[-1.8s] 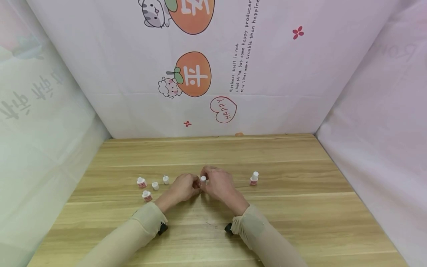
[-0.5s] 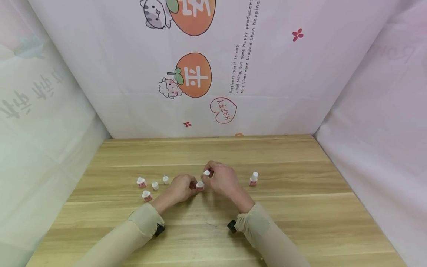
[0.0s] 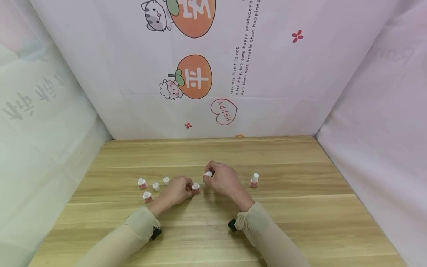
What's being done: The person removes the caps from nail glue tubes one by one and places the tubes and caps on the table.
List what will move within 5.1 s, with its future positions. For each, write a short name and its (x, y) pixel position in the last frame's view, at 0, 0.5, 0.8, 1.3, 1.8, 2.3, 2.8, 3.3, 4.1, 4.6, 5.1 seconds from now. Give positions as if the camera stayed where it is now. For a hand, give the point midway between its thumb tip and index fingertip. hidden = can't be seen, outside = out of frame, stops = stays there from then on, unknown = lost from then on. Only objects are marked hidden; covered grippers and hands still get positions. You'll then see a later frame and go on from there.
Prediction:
pink nail glue tube: (195, 189) (190, 190) (186, 191) (182, 192) (179, 192) (176, 193) stops
white brush cap: (208, 174) (206, 174) (202, 175) (200, 177) (193, 176) (187, 176) (184, 178) stops
left hand: (199, 192) (193, 194) (189, 195) (185, 197) (182, 197) (179, 198) (178, 198) (176, 200) (182, 209) (197, 208) (208, 200)
right hand: (209, 175) (207, 175) (205, 175) (203, 177) (196, 175) (189, 175) (188, 177) (190, 178) (202, 182) (206, 183) (214, 182)

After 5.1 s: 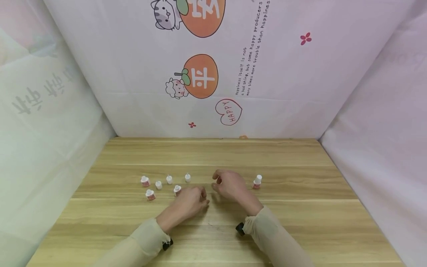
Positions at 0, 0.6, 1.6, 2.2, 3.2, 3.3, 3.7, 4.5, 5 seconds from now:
pink nail glue tube with white cap: (258, 182) (258, 182) (258, 182) (258, 182) (253, 182) (252, 182) (245, 183) (232, 184) (225, 185)
left hand: (211, 200) (217, 196) (217, 191) stops
right hand: (217, 182) (226, 182) (244, 179) (259, 174) (258, 180) (257, 180) (249, 181) (236, 183) (229, 185)

